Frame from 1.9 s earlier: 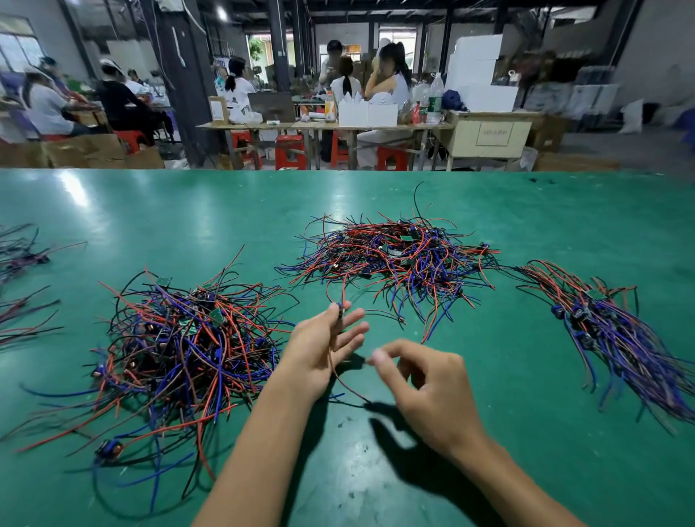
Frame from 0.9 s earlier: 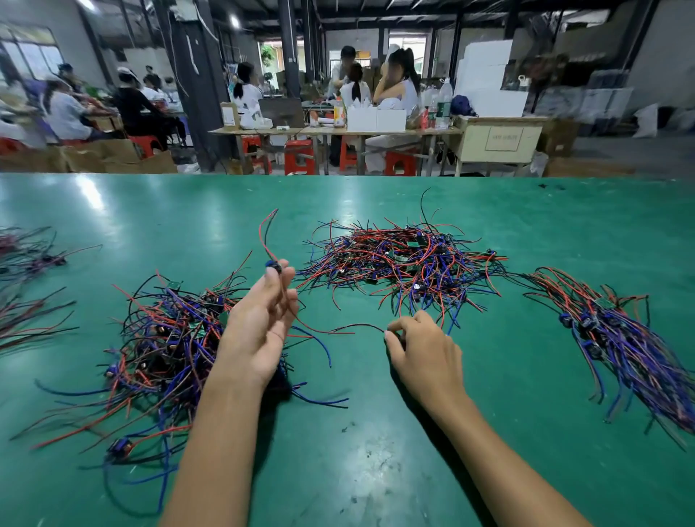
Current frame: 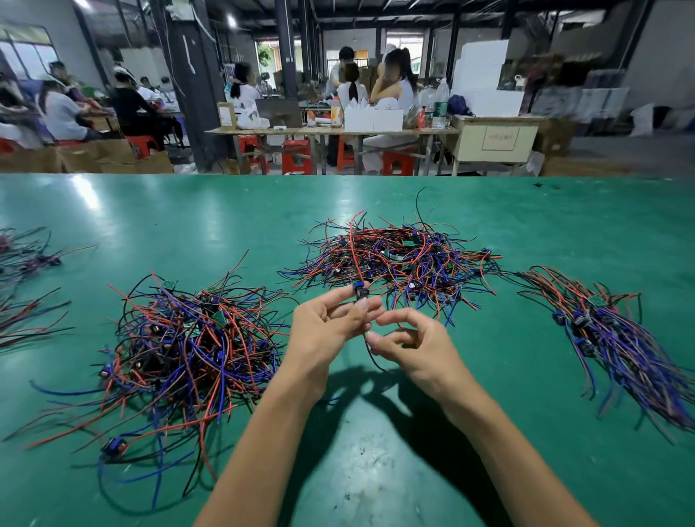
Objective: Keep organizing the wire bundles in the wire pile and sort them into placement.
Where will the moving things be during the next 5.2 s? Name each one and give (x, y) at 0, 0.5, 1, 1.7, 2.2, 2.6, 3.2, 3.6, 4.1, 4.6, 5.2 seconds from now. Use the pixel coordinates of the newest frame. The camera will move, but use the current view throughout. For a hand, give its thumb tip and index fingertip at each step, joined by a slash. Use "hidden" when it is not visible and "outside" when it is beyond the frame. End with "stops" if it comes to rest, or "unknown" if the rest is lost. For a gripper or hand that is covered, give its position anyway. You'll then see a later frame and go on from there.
small circuit module with red and black wires: (361, 289) (284, 261) (245, 275) (187, 296) stops
loose red and black wire: (371, 346) (301, 314) hidden hidden hidden hidden hidden hidden hidden hidden hidden
small circuit module with blue and red wires: hidden hidden (430, 335) (374, 320) (408, 334) (415, 322) (400, 342) (385, 335) (233, 290) (205, 263) hidden
green circuit module with red, black and blue wires: hidden hidden hidden hidden hidden hidden hidden hidden (413, 300) (395, 310) (390, 300)
left hand: (367, 303)/(358, 288) (278, 274)/(282, 256) (227, 303)/(197, 275) (365, 325)/(376, 330) (385, 314)/(406, 319) (386, 297)/(385, 299) (400, 332)/(401, 330) (378, 320)/(380, 321) (205, 259)/(246, 230) (259, 238)/(252, 221) (381, 314)/(388, 294)
right hand: (365, 337)/(376, 324) (389, 326)/(385, 331) (414, 325)/(424, 313) (357, 352)/(360, 352) (378, 339)/(376, 319) (389, 317)/(380, 293) (387, 350)/(389, 325) (364, 359)/(377, 316) (401, 306)/(408, 312) (394, 336)/(396, 341) (400, 319)/(377, 336)

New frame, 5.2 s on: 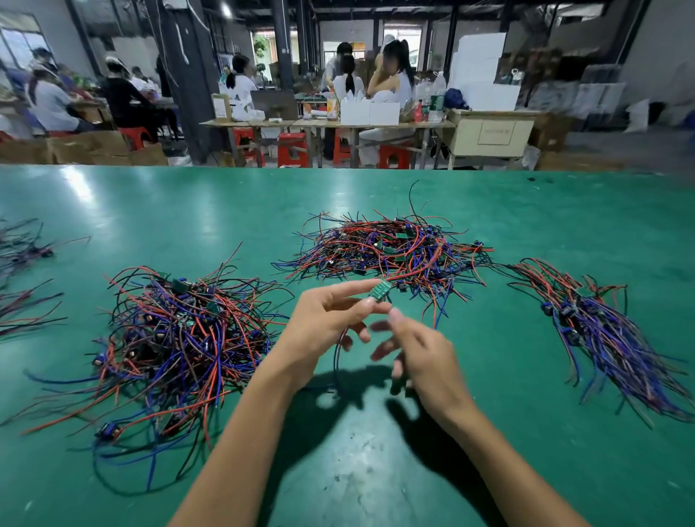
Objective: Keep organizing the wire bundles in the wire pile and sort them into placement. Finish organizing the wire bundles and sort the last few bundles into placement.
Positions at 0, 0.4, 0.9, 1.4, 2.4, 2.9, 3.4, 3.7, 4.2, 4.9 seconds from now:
green circuit module with red, black and blue wires: (381, 290) (404, 312) (400, 336) (405, 347) (368, 292) (403, 311) (425, 331) (405, 355) (395, 358) (397, 373)
left hand: (371, 303)/(379, 284) (399, 313)/(398, 296) (410, 322)/(417, 331) (405, 343)/(415, 359) (365, 276)/(379, 281) (397, 297)/(398, 299) (393, 307)/(399, 305) (408, 339)/(418, 338) (399, 343)/(409, 357) (410, 360)/(414, 371)
right hand: (390, 308)/(368, 325) (424, 294)/(410, 298) (409, 309)/(394, 312) (409, 321)/(394, 323) (372, 324)/(372, 326) (422, 296)/(408, 305) (423, 304)/(414, 312) (402, 317)/(400, 332) (401, 326)/(382, 333) (452, 293)/(421, 301)

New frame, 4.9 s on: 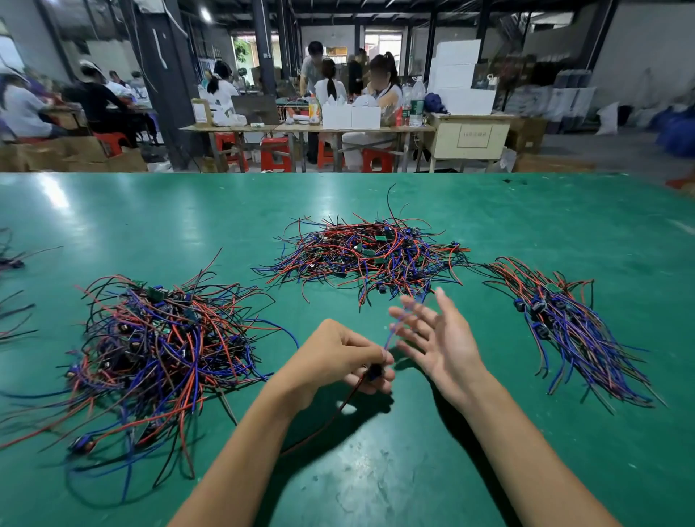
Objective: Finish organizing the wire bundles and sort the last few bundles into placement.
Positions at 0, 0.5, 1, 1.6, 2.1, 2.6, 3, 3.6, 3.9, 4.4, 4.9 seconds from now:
green circuit module with red, black and blue wires: (374, 372) (394, 330) (397, 316) (397, 321) (563, 245) hidden hidden hidden hidden hidden hidden
small circuit module with red and black wires: hidden hidden hidden hidden hidden (456, 255) (442, 261) (354, 303) (380, 315) (276, 239) (229, 270)
left hand: (386, 359)/(390, 369) (364, 348)/(371, 344) (366, 327)/(379, 340) (366, 326)/(376, 330) (350, 318)/(355, 312) (353, 320)/(361, 322) (344, 304)/(357, 306) (344, 299)/(367, 315) (369, 313)/(387, 325) (277, 259)/(292, 248) (228, 251)/(243, 238)
right hand: (426, 292)/(397, 301) (412, 297)/(399, 298) (421, 287)/(413, 296) (419, 299)/(412, 308) (581, 248)/(567, 250) (452, 281)/(456, 281) (427, 271)/(424, 278) (381, 335)/(383, 351) (400, 312)/(381, 314) (403, 315)/(384, 318) (389, 308)/(392, 301)

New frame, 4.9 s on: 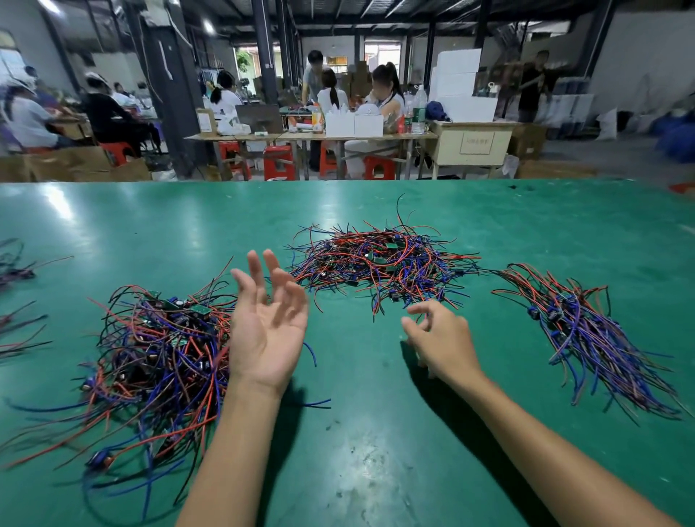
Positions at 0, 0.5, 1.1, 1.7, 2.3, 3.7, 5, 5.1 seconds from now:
small circuit module with red and black wires: (248, 280) (202, 310) stops
green circuit module with red, black and blue wires: hidden (376, 291) (382, 314) (419, 330) (407, 345) (411, 363) (414, 327) (419, 328)
left hand: (247, 262)/(262, 249) (354, 318)/(364, 312) (370, 327)/(382, 319) (407, 365)/(411, 343) (411, 337)/(416, 342) (427, 364)/(428, 377) (402, 336)/(407, 353) (405, 341)/(410, 359)
right hand: (405, 318)/(407, 310) (381, 297)/(384, 305) (398, 355)/(383, 360) (421, 316)/(407, 320) (410, 328)/(401, 328) (462, 325)/(448, 315) (401, 336)/(410, 314) (407, 334)/(418, 316)

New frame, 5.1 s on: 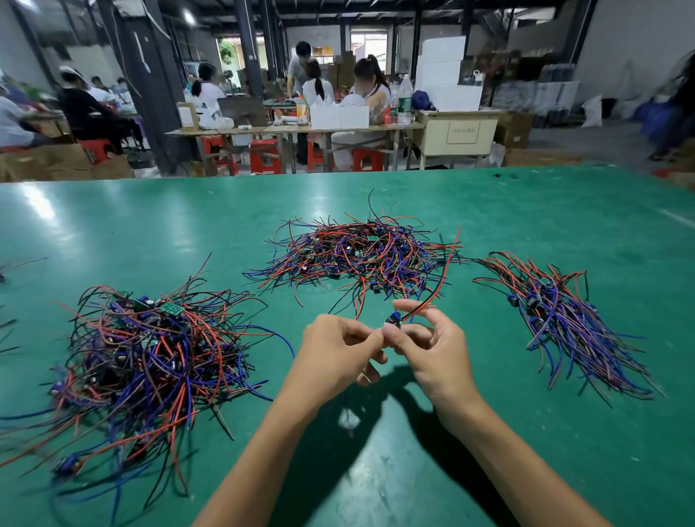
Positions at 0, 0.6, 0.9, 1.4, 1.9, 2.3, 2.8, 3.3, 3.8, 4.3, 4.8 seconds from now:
green circuit module with red, black and blue wires: (394, 319) (455, 299) (450, 298) (389, 335) (372, 340) (368, 320) (375, 310) (403, 293) (479, 290) (546, 287) (546, 287)
small circuit module with blue and red wires: hidden hidden hidden hidden hidden hidden hidden hidden hidden (416, 285) (384, 306)
left hand: (380, 333)/(386, 350) (391, 371)/(404, 384) (388, 375)/(404, 383) (375, 320)/(384, 333) (376, 321)/(379, 326) (359, 297)/(367, 298) (353, 299)/(365, 293) (372, 303)/(374, 298) (357, 312)/(372, 309) (360, 324)/(375, 324) (377, 307)/(394, 324)
right hand: (383, 326)/(394, 307) (443, 304)/(457, 288) (440, 303)/(449, 285) (388, 351)/(377, 311) (373, 346)/(357, 322) (387, 321)/(365, 337) (382, 328)/(386, 329) (405, 300)/(401, 293) (543, 285)/(548, 272) (416, 288)/(417, 300) (374, 347)/(379, 346)

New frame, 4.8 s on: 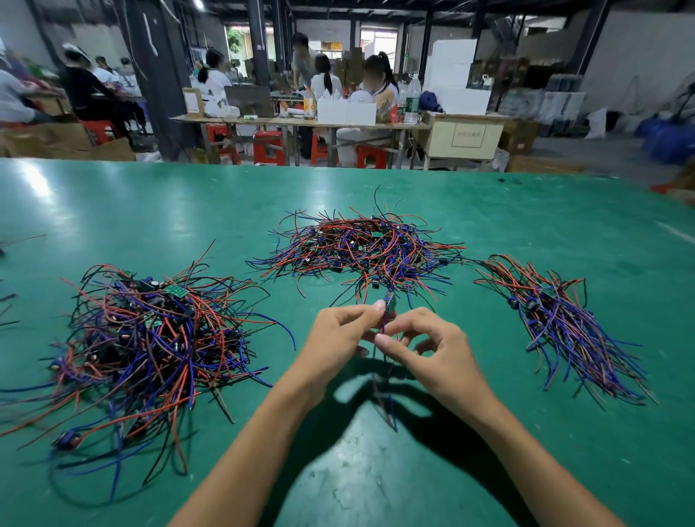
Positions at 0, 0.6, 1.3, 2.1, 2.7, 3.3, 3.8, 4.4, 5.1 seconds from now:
small circuit module with blue and red wires: (389, 300) (394, 301) (315, 238) (118, 312) stops
loose red and black wire: hidden (398, 353) (396, 359) (396, 335) (386, 321) (233, 238) (171, 259) (188, 252) hidden
green circuit module with red, black and blue wires: hidden hidden hidden hidden hidden (376, 283) (376, 283) (362, 282) (373, 304)
left hand: (382, 300)/(398, 318) (395, 314)/(388, 306) (313, 261)/(320, 250) (357, 287)/(363, 282) (378, 315)/(381, 313) (239, 241)/(256, 237) (211, 262)/(180, 223) (235, 239)/(207, 208) (369, 310)/(367, 287)
right hand: (377, 339)/(382, 339) (407, 300)/(398, 298) (401, 314)/(399, 311) (420, 343)/(415, 323) (398, 329)/(396, 321) (414, 315)/(407, 315) (381, 310)/(387, 311) (361, 284)/(368, 309) (389, 314)/(371, 341)

